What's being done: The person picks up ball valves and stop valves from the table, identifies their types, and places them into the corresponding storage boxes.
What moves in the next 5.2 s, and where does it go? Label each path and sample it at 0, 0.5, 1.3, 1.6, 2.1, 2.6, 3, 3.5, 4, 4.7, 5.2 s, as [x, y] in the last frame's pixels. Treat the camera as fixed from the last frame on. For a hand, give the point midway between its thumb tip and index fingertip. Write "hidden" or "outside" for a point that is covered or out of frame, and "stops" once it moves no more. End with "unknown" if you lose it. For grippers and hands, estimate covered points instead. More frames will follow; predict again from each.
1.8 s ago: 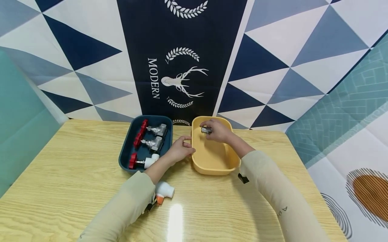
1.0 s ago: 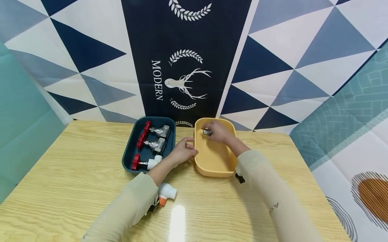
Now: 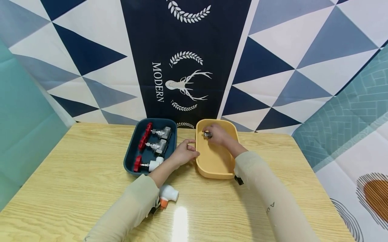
left hand: [204, 147] [204, 147] [204, 147] [204, 147] [204, 148] [204, 149] [202, 152] [199, 161] [183, 175] [179, 187] [180, 191]
right hand: [213, 136] [213, 136] [213, 136] [214, 136] [219, 134] [226, 133] [237, 134] [244, 138] [243, 141] stops

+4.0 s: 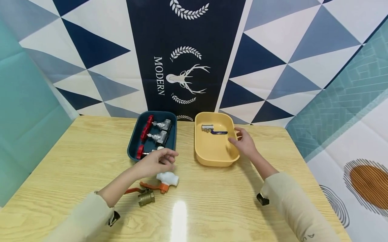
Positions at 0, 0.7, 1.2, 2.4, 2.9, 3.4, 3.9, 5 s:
white ball valve with orange lever: [167, 181] [167, 181] [167, 181] [168, 180] [169, 180] [172, 178] [175, 177] [189, 163]
left hand: [184, 161] [180, 173] [180, 176] [176, 185] [177, 184] [180, 182] [184, 181] [199, 167]

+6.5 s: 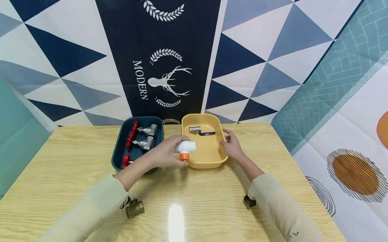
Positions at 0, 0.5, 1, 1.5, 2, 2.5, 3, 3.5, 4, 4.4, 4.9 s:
white ball valve with orange lever: [186, 149] [190, 143] [195, 140] [197, 139] [199, 136] [205, 133] [210, 131] stops
left hand: [195, 152] [200, 147] [204, 144] [206, 142] [208, 139] [213, 136] [219, 134] stops

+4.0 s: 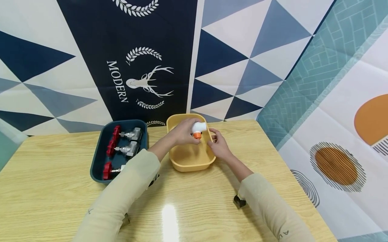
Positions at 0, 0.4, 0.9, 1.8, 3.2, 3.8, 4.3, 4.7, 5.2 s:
white ball valve with orange lever: [198, 129] [198, 129] [197, 131] [195, 133] [195, 136] stops
left hand: [207, 132] [206, 132] [205, 133] [203, 136] [202, 139] stops

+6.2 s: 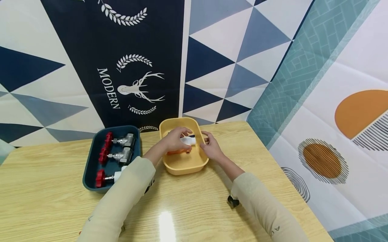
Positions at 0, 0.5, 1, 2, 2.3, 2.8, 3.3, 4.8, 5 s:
left hand: [198, 140] [196, 141] [193, 141] [185, 148] [182, 152] [174, 156] [162, 165] [134, 209] [130, 215]

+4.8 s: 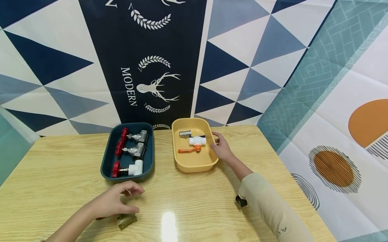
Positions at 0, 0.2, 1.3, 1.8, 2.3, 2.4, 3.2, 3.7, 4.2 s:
brass ball valve with red lever: [127, 220] [127, 220] [126, 217] [126, 211] [129, 205] [130, 204] [135, 200] [138, 195] [141, 192]
left hand: [147, 201] [143, 206] [136, 219] [137, 213] [140, 207] [141, 206] [145, 202] [149, 197] [152, 193]

